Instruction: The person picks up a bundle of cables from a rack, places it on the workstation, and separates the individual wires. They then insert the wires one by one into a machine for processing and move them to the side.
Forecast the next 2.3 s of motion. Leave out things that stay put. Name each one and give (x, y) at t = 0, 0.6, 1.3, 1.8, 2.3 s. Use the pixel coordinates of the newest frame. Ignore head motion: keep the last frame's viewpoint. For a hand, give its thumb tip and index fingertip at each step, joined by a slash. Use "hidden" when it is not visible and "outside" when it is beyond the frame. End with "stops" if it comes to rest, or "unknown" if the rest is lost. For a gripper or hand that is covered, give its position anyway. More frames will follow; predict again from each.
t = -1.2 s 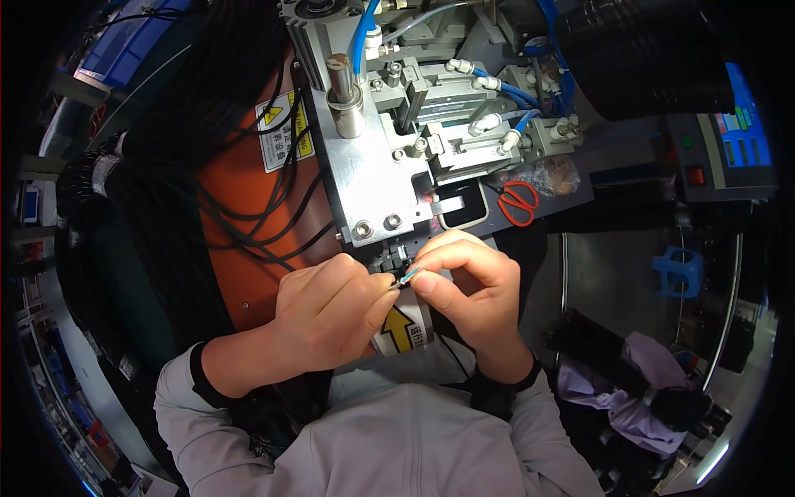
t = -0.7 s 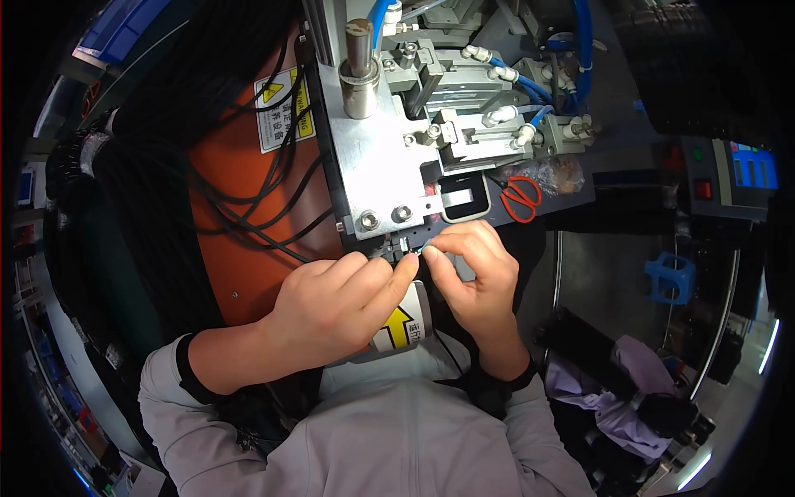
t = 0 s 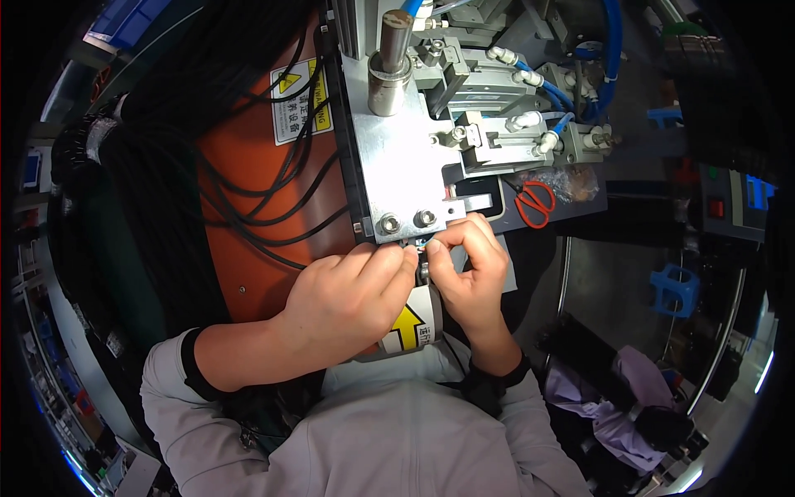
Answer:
single black cable with coloured wire ends: (416, 247) (414, 248) (303, 242) hidden hidden
taped bundle of black cables: (139, 180) (139, 180) (139, 180) (139, 180) (139, 120)
left hand: (392, 276)/(396, 261) (375, 278)/(391, 255) (338, 279)/(327, 271) (146, 192)/(149, 180) (165, 103)/(177, 104)
right hand: (432, 245)/(438, 245) (429, 238)/(433, 239) (479, 237)/(474, 233) (204, 237)/(211, 206) (180, 145)/(188, 146)

